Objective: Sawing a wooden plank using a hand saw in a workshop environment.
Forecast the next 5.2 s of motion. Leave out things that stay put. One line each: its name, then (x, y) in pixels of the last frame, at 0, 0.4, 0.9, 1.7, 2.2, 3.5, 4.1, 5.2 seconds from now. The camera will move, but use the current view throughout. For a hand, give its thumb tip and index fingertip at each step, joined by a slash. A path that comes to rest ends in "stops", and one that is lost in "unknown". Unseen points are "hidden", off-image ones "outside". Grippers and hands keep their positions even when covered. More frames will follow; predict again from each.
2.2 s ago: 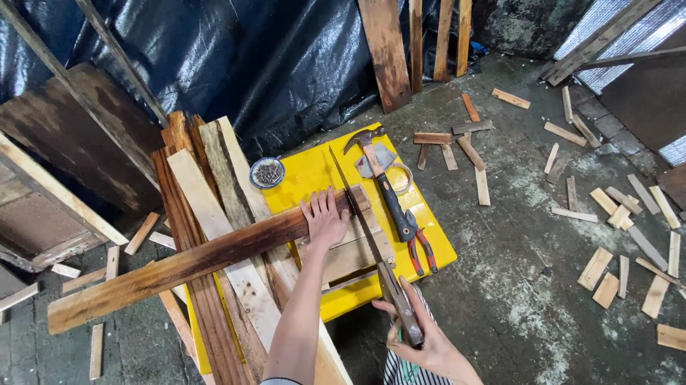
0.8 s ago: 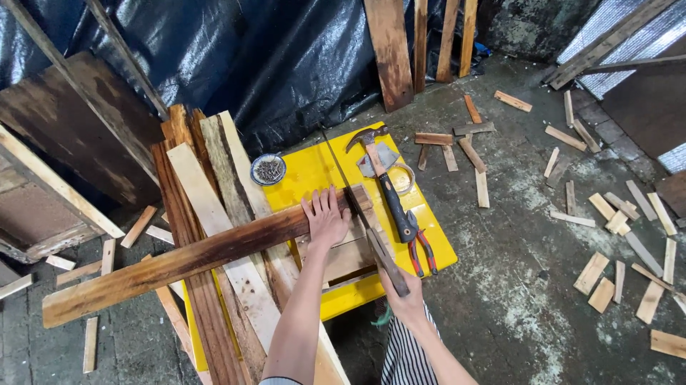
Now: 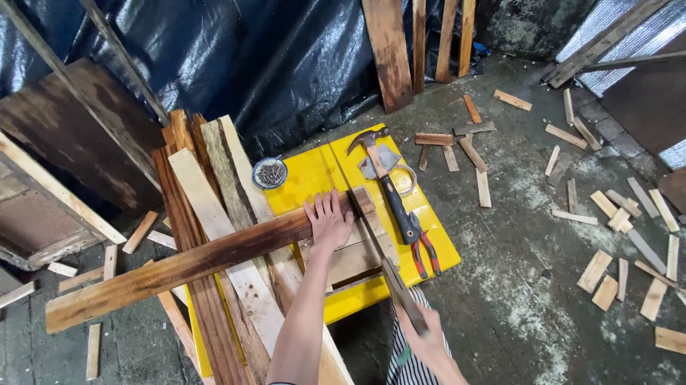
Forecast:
hand saw with wooden handle: (382, 257) (365, 226) (381, 254) (366, 228) (382, 255) (384, 265) (389, 274) (371, 237)
right hand: (398, 309)/(405, 325) (375, 268)/(381, 282) (398, 306)/(404, 323) (377, 270)/(383, 282) (400, 306)/(408, 323) (402, 323)/(412, 340) (407, 333)/(425, 350) (383, 287)/(389, 298)

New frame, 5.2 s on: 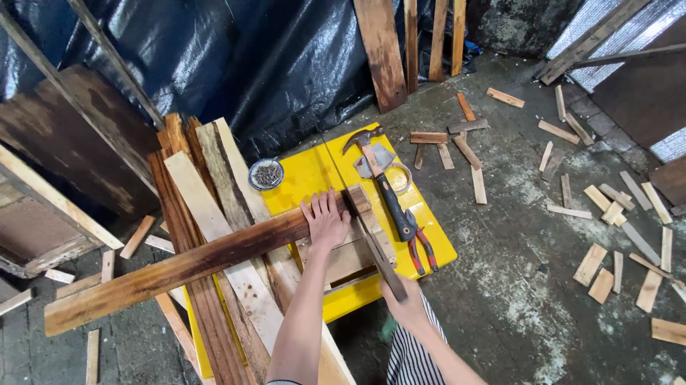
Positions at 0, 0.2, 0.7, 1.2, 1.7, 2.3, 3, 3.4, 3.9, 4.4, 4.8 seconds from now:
hand saw with wooden handle: (368, 234) (389, 273) (372, 242) (360, 220) (383, 262) (391, 275) (386, 268) (367, 236) (362, 225) (382, 263) (372, 245)
right hand: (381, 283)/(387, 294) (408, 333)/(428, 350) (385, 292)/(392, 308) (371, 261)/(378, 273) (403, 319)/(419, 337) (409, 331)/(424, 347) (405, 328)/(422, 343) (381, 284)/(388, 295) (377, 270)/(385, 286) (401, 320)/(415, 337) (385, 294)/(391, 307)

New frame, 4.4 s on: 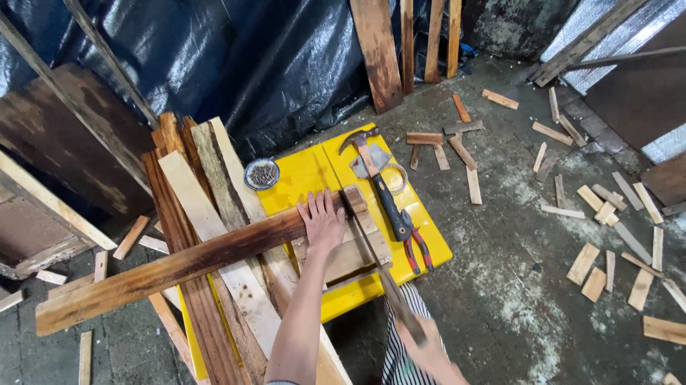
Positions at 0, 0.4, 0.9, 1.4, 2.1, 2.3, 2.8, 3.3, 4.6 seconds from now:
hand saw with wooden handle: (378, 264) (368, 245) (355, 222) (372, 248) (371, 252) (357, 225) (366, 238) (384, 274) (383, 274)
right hand: (398, 321)/(412, 337) (381, 295)/(388, 308) (367, 263)/(373, 280) (389, 300)/(405, 315) (385, 300)/(395, 314) (366, 269)/(370, 279) (381, 286)/(387, 297) (400, 334)/(420, 349) (400, 333)/(419, 350)

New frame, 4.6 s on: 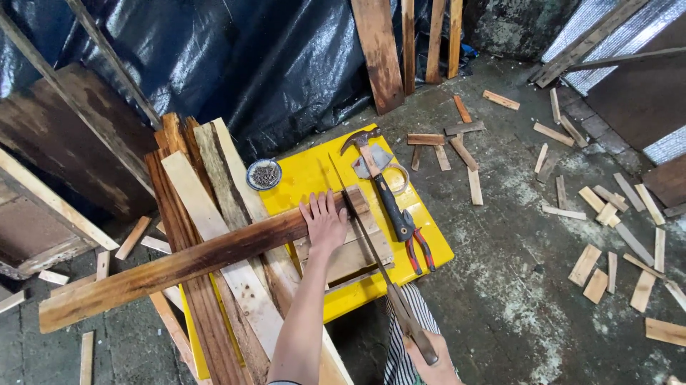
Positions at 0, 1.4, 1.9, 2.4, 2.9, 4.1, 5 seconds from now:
hand saw with wooden handle: (385, 275) (375, 222) (371, 238) (354, 212) (366, 229) (376, 261) (354, 220)
right hand: (401, 334)/(420, 351) (390, 272)/(402, 287) (388, 287)/(394, 297) (367, 253)/(375, 270) (383, 277)/(389, 292) (392, 314)/(403, 329) (363, 259)/(372, 274)

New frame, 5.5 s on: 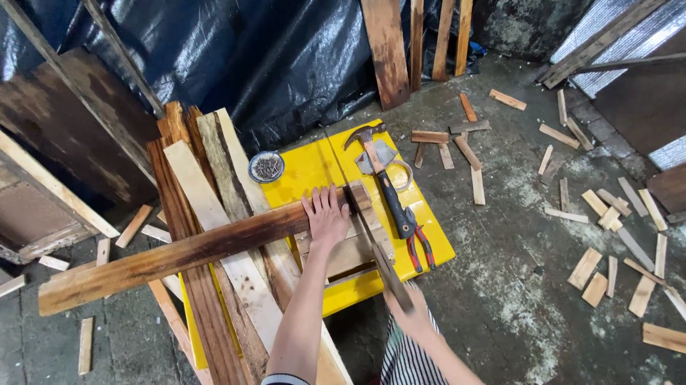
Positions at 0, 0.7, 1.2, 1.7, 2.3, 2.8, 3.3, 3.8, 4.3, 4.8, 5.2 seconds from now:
hand saw with wooden handle: (373, 243) (367, 232) (386, 272) (372, 246) (365, 231) (368, 233) (383, 270) (382, 265) (365, 230) (369, 237) (381, 265)
right hand: (385, 290)/(394, 306) (379, 280)/(381, 285) (399, 330)/(412, 347) (384, 297)/(394, 312) (374, 280)/(380, 292) (379, 282)/(386, 294) (397, 328)/(412, 346) (394, 324)/(409, 341) (375, 278)/(383, 290) (380, 284)/(390, 300) (398, 326)/(407, 338)

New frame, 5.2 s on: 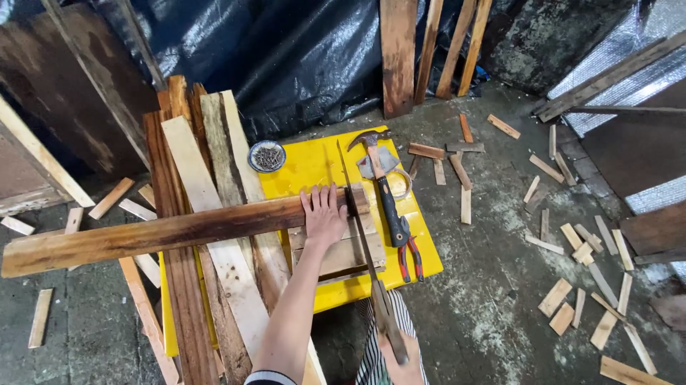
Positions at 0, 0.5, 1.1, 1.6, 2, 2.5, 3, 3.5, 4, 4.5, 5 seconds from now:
hand saw with wooden handle: (372, 273) (362, 241) (362, 230) (364, 244) (373, 283) (365, 246) (361, 232) (369, 281) (373, 282) (364, 236) (363, 242)
right hand: (381, 336)/(388, 348) (364, 290)/(369, 302) (364, 280)/(372, 295) (368, 295)/(371, 307) (380, 346)/(392, 361) (368, 296)/(377, 314) (364, 278)/(368, 289) (373, 344)/(385, 362) (373, 326)/(382, 344) (367, 284)/(373, 297) (366, 293)/(372, 309)

